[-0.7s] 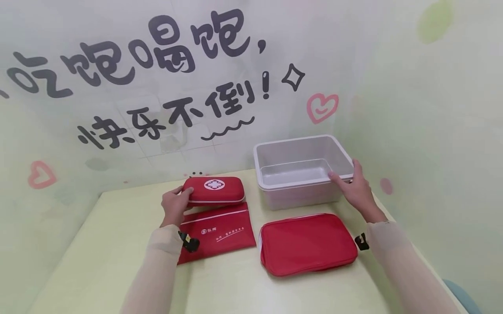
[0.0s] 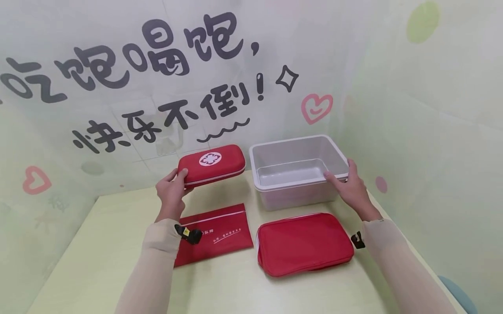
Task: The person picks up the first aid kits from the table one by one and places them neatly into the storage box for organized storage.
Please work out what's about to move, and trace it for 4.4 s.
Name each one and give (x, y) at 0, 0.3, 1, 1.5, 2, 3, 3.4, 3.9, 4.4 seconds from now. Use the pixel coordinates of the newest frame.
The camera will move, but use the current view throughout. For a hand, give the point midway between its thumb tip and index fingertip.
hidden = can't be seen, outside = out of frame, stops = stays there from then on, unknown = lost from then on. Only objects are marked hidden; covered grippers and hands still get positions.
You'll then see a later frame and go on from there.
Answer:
red hard first aid case with white cross emblem: (211, 165) (218, 155) (249, 149) (262, 152) (270, 155) (288, 165) (290, 168) (293, 177) (293, 177)
left hand: (173, 168) (179, 158) (211, 149) (224, 149) (232, 150) (256, 152) (262, 155) (271, 161) (262, 153)

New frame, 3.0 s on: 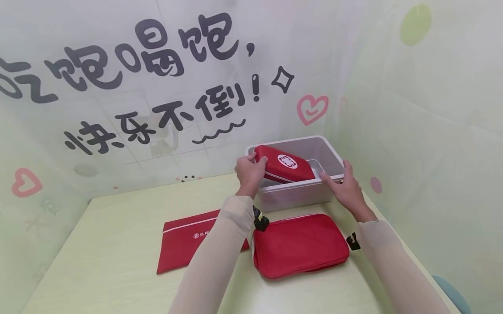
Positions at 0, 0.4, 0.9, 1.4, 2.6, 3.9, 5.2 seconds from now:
red hard first aid case with white cross emblem: (284, 167) (286, 170) (288, 179) stops
flat red zip pouch with white text: (202, 239) (202, 239) (202, 239) (202, 239) (202, 239) (203, 237) (203, 229)
left hand: (252, 153) (258, 157) (267, 163) (258, 155) (165, 199) (164, 228) (164, 214)

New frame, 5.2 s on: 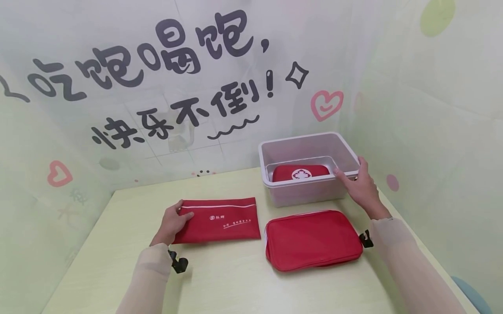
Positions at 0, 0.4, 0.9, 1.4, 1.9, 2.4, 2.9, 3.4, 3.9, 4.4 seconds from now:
flat red zip pouch with white text: (218, 220) (216, 214) (212, 206) (208, 195) (201, 182) (202, 170) (217, 157) (240, 153) (265, 155) (281, 156)
left hand: (180, 207) (176, 201) (170, 194) (163, 185) (153, 177) (153, 168) (167, 155) (191, 146) (217, 144) (235, 142)

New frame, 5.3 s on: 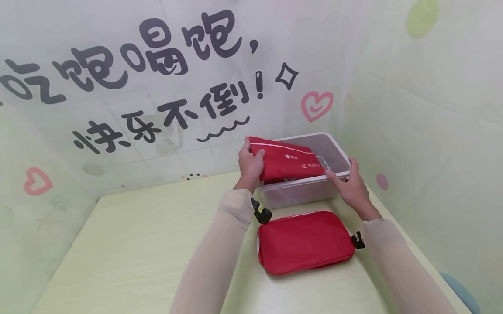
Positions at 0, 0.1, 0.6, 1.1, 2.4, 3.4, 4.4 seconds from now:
flat red zip pouch with white text: (286, 162) (287, 163) (292, 165) (294, 172) stops
left hand: (247, 144) (249, 144) (262, 148) (262, 149) (220, 188) (258, 227) (259, 225)

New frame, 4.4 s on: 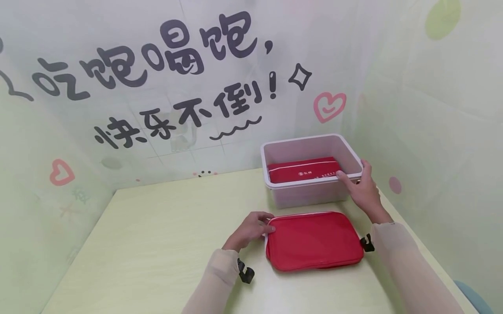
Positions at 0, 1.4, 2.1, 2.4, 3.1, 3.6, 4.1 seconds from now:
large plain red bag with white piping: (314, 241) (290, 236) (285, 230) (284, 221) (286, 190) (289, 171) (293, 159)
left hand: (269, 223) (248, 209) (239, 199) (236, 191) (233, 170) (236, 156) (243, 146)

